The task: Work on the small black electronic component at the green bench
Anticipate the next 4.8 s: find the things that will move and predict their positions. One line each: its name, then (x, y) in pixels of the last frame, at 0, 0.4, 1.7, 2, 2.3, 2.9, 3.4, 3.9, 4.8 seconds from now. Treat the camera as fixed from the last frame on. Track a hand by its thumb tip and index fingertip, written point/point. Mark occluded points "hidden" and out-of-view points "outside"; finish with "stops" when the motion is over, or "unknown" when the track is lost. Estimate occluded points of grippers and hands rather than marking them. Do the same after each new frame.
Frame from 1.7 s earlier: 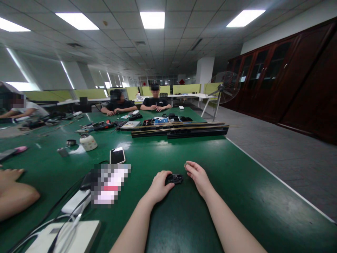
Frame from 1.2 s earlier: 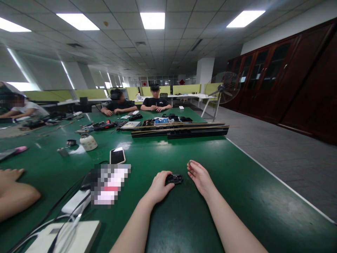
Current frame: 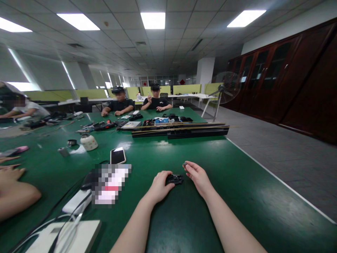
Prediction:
tiny gray insert piece: (184, 166) (175, 176) hidden hidden hidden hidden hidden (183, 174) (189, 167)
right hand: (186, 165)/(184, 163) (177, 184)/(174, 180) (181, 183)/(175, 175) (182, 182)/(175, 174) (183, 183)/(176, 176) (181, 185)/(177, 179) (181, 183)/(178, 179) (184, 177)/(183, 174) (190, 168)/(189, 167)

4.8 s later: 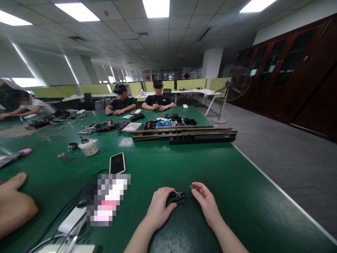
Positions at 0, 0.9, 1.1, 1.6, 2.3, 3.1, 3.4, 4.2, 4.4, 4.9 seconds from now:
tiny gray insert piece: (191, 186) (191, 187) (187, 190) (179, 194) (178, 194) (178, 195) (178, 195) (178, 194) (178, 195) hidden
right hand: (192, 189)/(192, 185) (193, 189)/(192, 184) (187, 194)/(188, 186) (180, 204)/(177, 199) (181, 205)/(177, 199) (180, 205)/(177, 200) (180, 205)/(177, 200) (181, 206)/(177, 200) (181, 206)/(177, 199) (184, 204)/(180, 192)

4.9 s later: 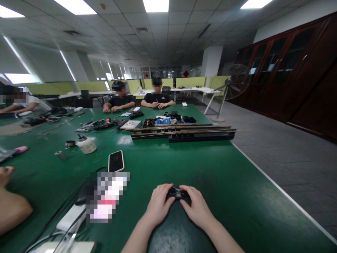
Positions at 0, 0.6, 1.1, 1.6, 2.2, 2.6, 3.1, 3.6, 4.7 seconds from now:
tiny gray insert piece: hidden hidden hidden hidden (180, 192) (181, 192) (185, 189) (188, 186) (190, 183)
right hand: (183, 200)/(179, 188) (183, 198)/(180, 188) (184, 197)/(182, 186) (184, 197)/(181, 187) (181, 200)/(178, 196) (182, 197)/(180, 193) (186, 192)/(185, 188) (188, 188)/(188, 184) (192, 185)/(191, 181)

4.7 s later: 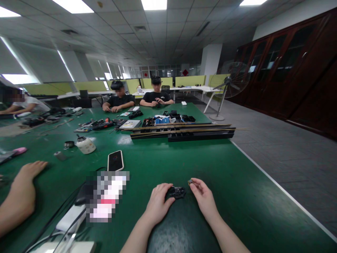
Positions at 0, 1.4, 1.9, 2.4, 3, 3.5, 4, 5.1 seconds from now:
tiny gray insert piece: (190, 182) (178, 191) (178, 191) hidden hidden hidden hidden (179, 191)
right hand: (191, 184)/(190, 180) (180, 199)/(177, 194) (181, 199)/(177, 194) (182, 200)/(178, 190) (185, 196)/(181, 187) (186, 195)/(181, 188) (187, 193)/(182, 185) (181, 199)/(178, 194)

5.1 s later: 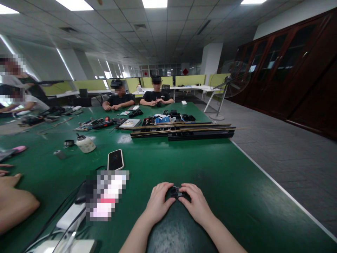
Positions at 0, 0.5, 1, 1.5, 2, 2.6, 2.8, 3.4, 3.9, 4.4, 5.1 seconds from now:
tiny gray insert piece: (179, 190) (182, 189) (187, 184) (190, 181) (192, 181) (195, 179) (195, 179) (192, 180) (180, 190) (178, 190) hidden
right hand: (181, 197)/(178, 193) (184, 192)/(182, 188) (187, 186)/(187, 184) (191, 183)/(191, 181) (194, 181)/(194, 178) (197, 180)/(195, 177) (197, 180)/(195, 177) (193, 183)/(193, 178) (182, 195)/(180, 190) (181, 199)/(178, 194) (183, 198)/(179, 188)

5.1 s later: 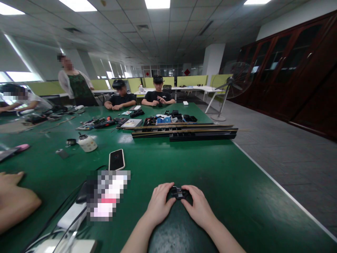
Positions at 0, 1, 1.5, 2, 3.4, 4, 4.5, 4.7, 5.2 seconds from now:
tiny gray insert piece: hidden hidden hidden hidden (179, 191) (179, 191) (180, 191) (183, 191) (187, 187)
right hand: (185, 200)/(181, 190) (186, 198)/(182, 189) (186, 198)/(182, 189) (189, 198)/(182, 188) (181, 201)/(178, 193) (183, 201)/(179, 195) (183, 198)/(180, 194) (185, 195)/(182, 191) (188, 190)/(187, 185)

